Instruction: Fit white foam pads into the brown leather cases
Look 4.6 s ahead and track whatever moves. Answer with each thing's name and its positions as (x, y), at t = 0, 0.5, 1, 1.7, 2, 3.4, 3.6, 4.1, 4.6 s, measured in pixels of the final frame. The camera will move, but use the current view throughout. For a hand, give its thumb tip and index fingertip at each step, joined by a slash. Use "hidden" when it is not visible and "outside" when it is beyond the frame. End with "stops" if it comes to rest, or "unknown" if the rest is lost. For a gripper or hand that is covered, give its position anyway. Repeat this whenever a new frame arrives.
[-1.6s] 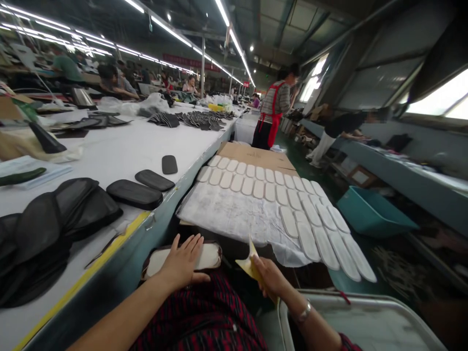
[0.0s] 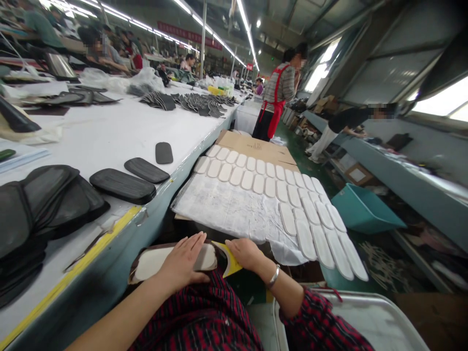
yellow plastic scraper tool: (233, 260) (223, 268) (220, 256) (229, 292) (207, 248) (178, 246) (190, 240) (191, 323) (115, 338)
brown leather case with white foam pad: (174, 263) (172, 267) (174, 263) (176, 270) (177, 267) (176, 269) (173, 268) (172, 275) (166, 273)
left hand: (205, 280)/(205, 238) (208, 295)/(209, 238) (207, 275)/(208, 232) (165, 267)/(164, 233) (114, 263)/(134, 251) (145, 262)/(153, 250) (138, 256)/(154, 249) (124, 255)/(152, 247) (107, 259)/(146, 248)
right hand: (224, 245)/(228, 253) (220, 250)/(222, 257) (219, 243)/(219, 251) (225, 279)/(225, 281) (201, 237)/(209, 240) (150, 256)/(164, 253) (164, 240)/(177, 242) (176, 308)/(181, 302) (121, 301)/(120, 322)

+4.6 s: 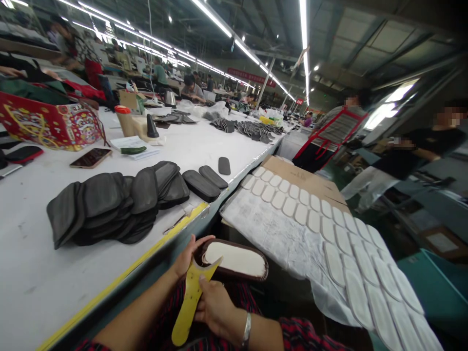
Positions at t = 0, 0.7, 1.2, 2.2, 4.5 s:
yellow plastic scraper tool: (192, 295) (190, 298) (189, 301) (258, 287) (42, 306)
brown leather case with white foam pad: (234, 261) (239, 259) (243, 261) (237, 260) (246, 259)
left hand: (195, 234)/(215, 236) (212, 231)/(222, 239) (217, 235)/(223, 242) (202, 236)/(209, 232) unknown
right hand: (199, 269)/(194, 286) (208, 270)/(194, 280) (206, 276)/(195, 282) (264, 284)/(257, 290) (230, 324)/(231, 265)

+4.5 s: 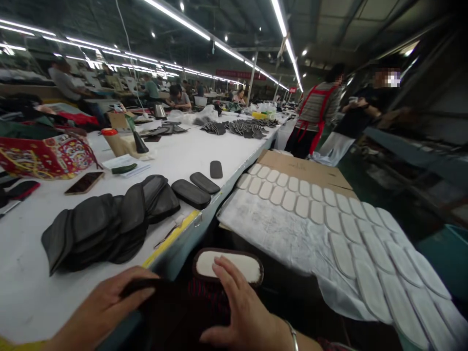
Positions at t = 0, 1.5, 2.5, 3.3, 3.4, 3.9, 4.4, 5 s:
brown oval leather panel: (172, 297) (230, 264) stops
right hand: (209, 343)/(212, 277) (252, 263)/(254, 274) (252, 262)/(254, 274) (254, 264)/(256, 274) (254, 265)/(255, 274) (253, 265)/(253, 273) (263, 268)/(265, 278) (263, 270)/(264, 280)

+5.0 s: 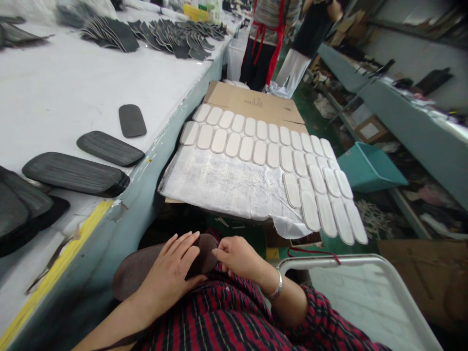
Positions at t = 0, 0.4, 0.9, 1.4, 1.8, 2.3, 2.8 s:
left hand: (200, 273)/(200, 254) (201, 268)/(205, 248) (194, 267)/(202, 248) (125, 267)/(114, 243) (129, 290)/(126, 263) (137, 294)/(126, 263) (138, 295)/(130, 264)
right hand: (215, 252)/(218, 261) (215, 249)/(219, 260) (212, 250)/(218, 250) (210, 258)/(216, 230) (185, 302)/(179, 247) (147, 319)/(135, 265) (129, 288)/(147, 247)

